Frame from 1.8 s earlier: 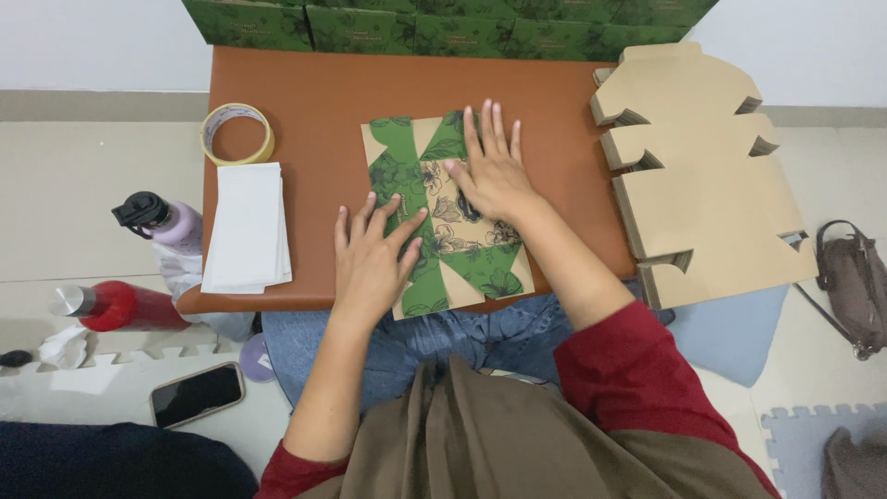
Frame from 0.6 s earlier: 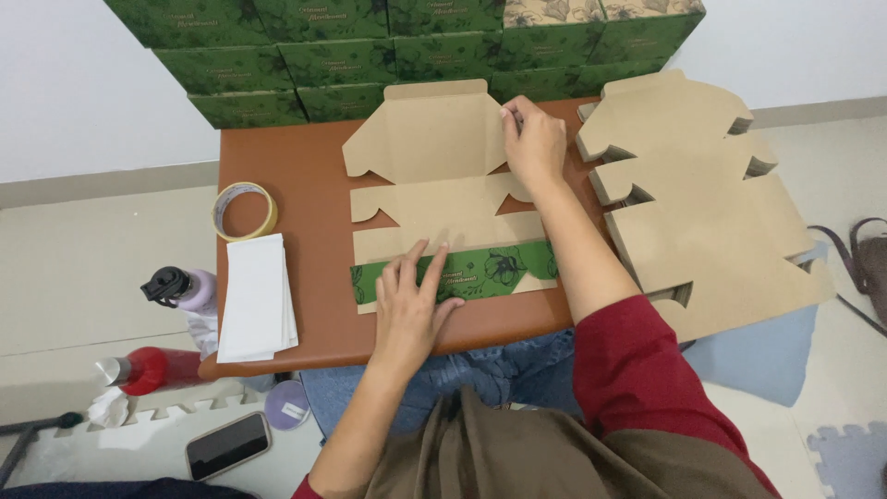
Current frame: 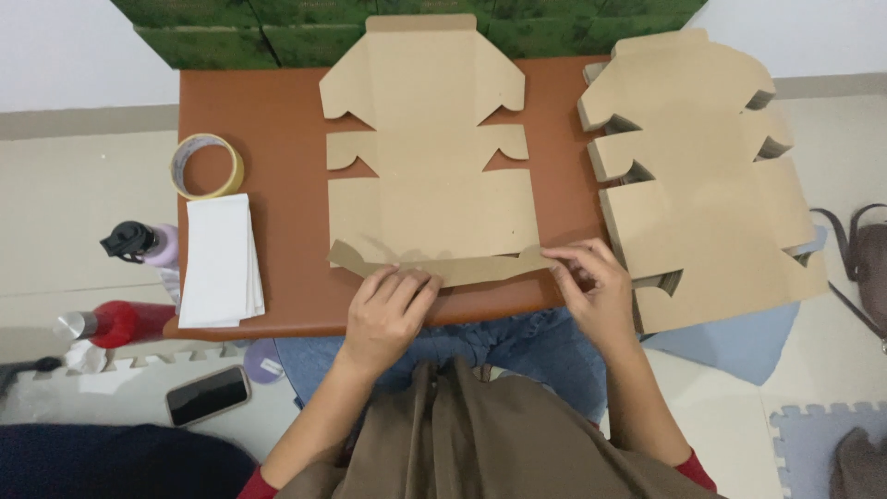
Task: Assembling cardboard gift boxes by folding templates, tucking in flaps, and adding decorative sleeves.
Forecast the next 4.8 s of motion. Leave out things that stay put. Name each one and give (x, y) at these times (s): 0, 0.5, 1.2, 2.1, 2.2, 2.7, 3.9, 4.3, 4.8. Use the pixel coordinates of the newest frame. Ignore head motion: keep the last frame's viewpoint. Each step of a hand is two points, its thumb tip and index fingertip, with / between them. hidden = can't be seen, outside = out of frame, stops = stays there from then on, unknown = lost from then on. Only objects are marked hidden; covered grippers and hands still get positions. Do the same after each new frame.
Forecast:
green and tan floral cardboard gift box: (430, 166) (432, 189) (428, 196) (424, 193) (425, 192) (424, 189) (414, 184) (425, 180) (425, 177)
left hand: (433, 287)/(440, 278) (461, 318)/(450, 265) (453, 290)/(456, 276) (460, 276)/(455, 245) (461, 276)/(454, 246) (458, 278)/(452, 245) (372, 325)/(321, 304) (437, 344)/(413, 293) (399, 290)/(390, 258)
right hand: (549, 263)/(542, 252) (495, 337)/(503, 296) (485, 289)/(481, 266) (485, 248)/(468, 229) (484, 224)/(463, 209) (473, 201)/(468, 164) (435, 253)/(451, 198) stops

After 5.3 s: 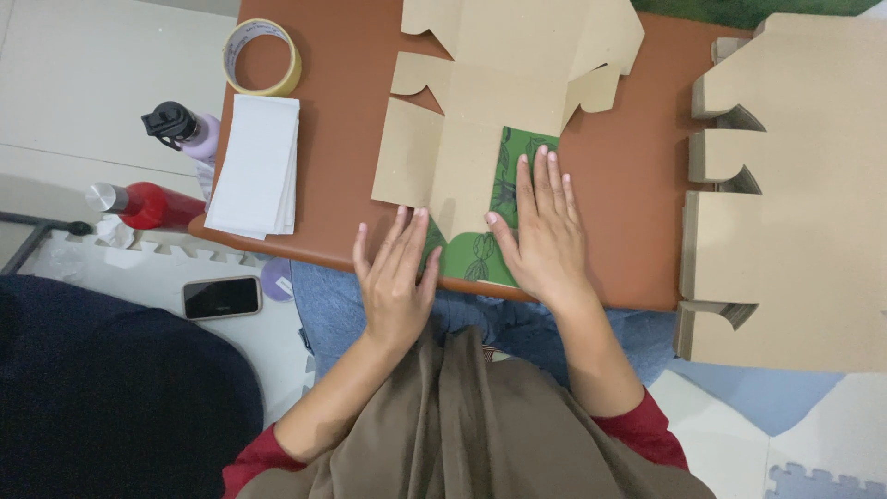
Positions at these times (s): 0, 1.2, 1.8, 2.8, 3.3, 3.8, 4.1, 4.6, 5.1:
green and tan floral cardboard gift box: (500, 128) (506, 128) (511, 174) (514, 174) (515, 173) (515, 175) (514, 153) (486, 166) (483, 164)
left hand: (436, 247)/(429, 212) (466, 163)/(470, 121) (482, 215)/(480, 168) (485, 169)/(491, 113) (497, 162)/(488, 100) (500, 73)/(504, 26) (458, 82)/(453, 33) (375, 209)/(340, 170) (535, 246)/(537, 221)
right hand: (486, 218)/(521, 161) (450, 298)/(472, 206) (469, 342)/(482, 258) (472, 340)/(486, 257) (473, 339)/(487, 256) (480, 339)/(486, 272) (591, 297)/(565, 273) (674, 277)/(685, 219) (641, 269)/(640, 249)

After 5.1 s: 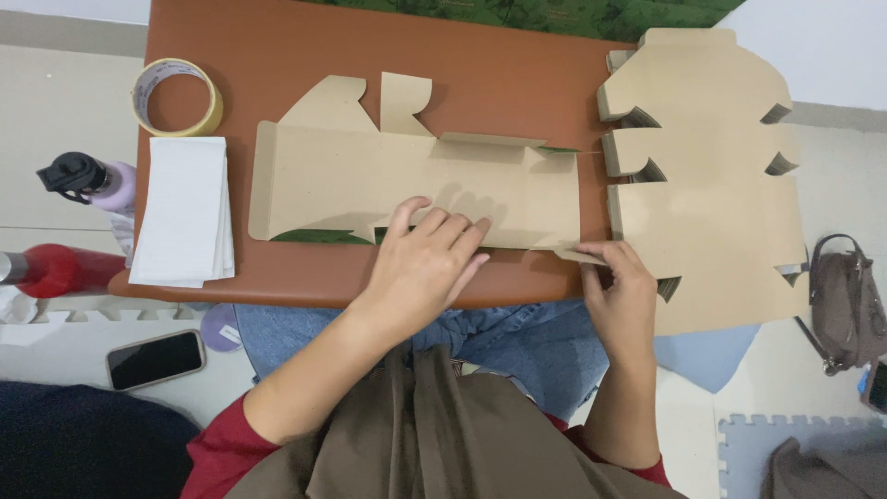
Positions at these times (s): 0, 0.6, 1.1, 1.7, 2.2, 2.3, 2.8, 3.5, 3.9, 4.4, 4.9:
green and tan floral cardboard gift box: (423, 183) (417, 181) (413, 178) (436, 161) (425, 176) (419, 171) (385, 188) (443, 187) (448, 181) (452, 177) (457, 176)
left hand: (483, 254)/(482, 230) (476, 243)/(482, 242) (488, 242)/(492, 242) (476, 257)/(486, 260) (387, 270)/(418, 243) (425, 315)/(436, 280) (382, 328)/(384, 329) (394, 284)/(385, 292) (412, 263)/(422, 263) (417, 257)/(424, 236) (410, 248)/(418, 236)
right hand: (581, 261)/(577, 243) (556, 249)/(550, 243) (528, 247)/(523, 245) (607, 201)/(591, 172) (529, 297)/(524, 293) (488, 313)/(490, 310) (467, 260)/(450, 255) (448, 256)/(450, 262) (446, 253)/(451, 263) (463, 246)/(459, 226) (555, 229)/(530, 217)

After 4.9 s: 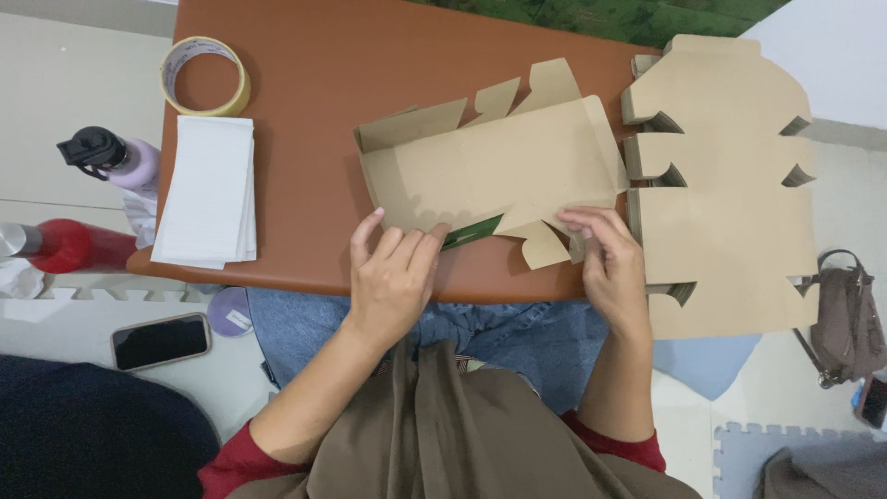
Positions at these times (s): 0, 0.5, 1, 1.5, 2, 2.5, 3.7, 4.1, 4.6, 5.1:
green and tan floral cardboard gift box: (485, 169) (483, 168) (484, 166) (473, 155) (484, 172) (478, 172) (482, 174) (486, 180) (500, 155) (501, 147)
left hand: (434, 240)/(444, 228) (437, 240)/(446, 231) (437, 244)/(449, 234) (425, 273)/(446, 239) (456, 296)/(493, 279) (459, 238)/(451, 242) (476, 268)/(490, 228) (502, 299)/(502, 275) (444, 259)/(450, 240) (149, 270)/(134, 240)
right hand: (579, 227)/(555, 215) (524, 237)/(508, 240) (497, 229)/(481, 234) (506, 229)/(491, 233) (518, 274)/(510, 236) (505, 266)/(496, 268) (480, 276)/(477, 246) (586, 247)/(581, 229) (545, 256)/(556, 243) (228, 266)/(217, 263)

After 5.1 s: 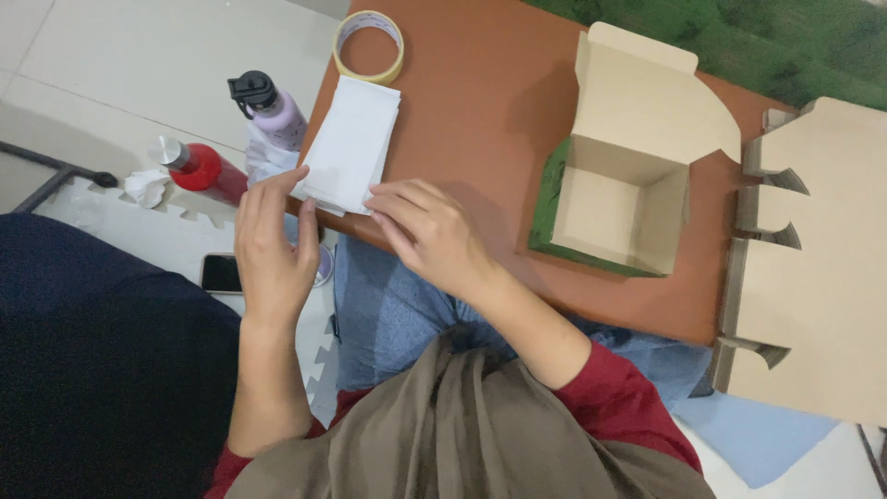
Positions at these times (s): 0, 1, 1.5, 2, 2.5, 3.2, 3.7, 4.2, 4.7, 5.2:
green and tan floral cardboard gift box: (624, 173) (624, 173) (624, 173) (624, 173) (624, 173) (624, 173) (624, 173) (650, 158) (641, 189) (632, 202)
white folded paper napkin: (348, 144) (366, 140) (401, 174) (495, 210) (675, 208) (602, 210) (620, 208) stops
left hand: (307, 200)/(307, 171) (371, 173)/(362, 110) (393, 137)/(405, 130) (477, 173)/(434, 122) (615, 174)/(645, 146) (559, 184)/(566, 196) (634, 61)/(635, 33) (606, 63)/(618, 44) (588, 147)/(577, 143) (556, 197)/(579, 139)
right hand: (377, 213)/(368, 207) (400, 198)/(396, 197) (431, 233)/(429, 231) (496, 264)/(521, 202) (716, 209)/(724, 184) (624, 196)/(626, 209) (790, 138)/(797, 127) (785, 132)/(841, 92) (765, 210)/(774, 195) (732, 244)/(745, 198)

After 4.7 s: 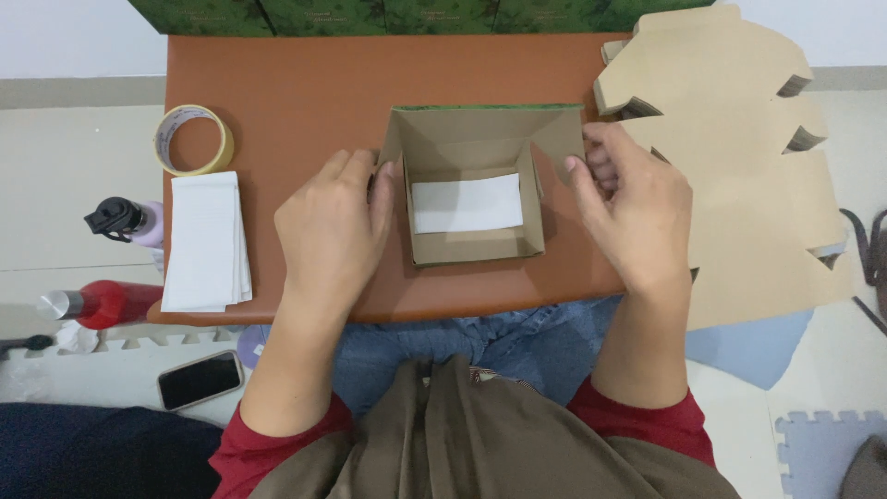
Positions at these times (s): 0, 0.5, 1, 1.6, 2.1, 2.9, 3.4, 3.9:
green and tan floral cardboard gift box: (475, 183) (481, 195) (478, 195) (472, 206) (469, 205) (465, 205) (466, 204) (519, 157)
left hand: (385, 174)/(377, 172) (396, 222)/(391, 162) (409, 236)/(399, 168) (404, 255)/(416, 199) (396, 269)/(408, 226) (411, 264)/(416, 262) (405, 266)/(415, 264) (435, 229)/(457, 210)
right hand: (581, 165)/(583, 148) (572, 206)/(559, 161) (562, 233)/(542, 163) (557, 233)/(528, 184) (564, 241)/(549, 210) (528, 250)/(524, 247) (531, 249)/(524, 251) (598, 229)/(592, 218)

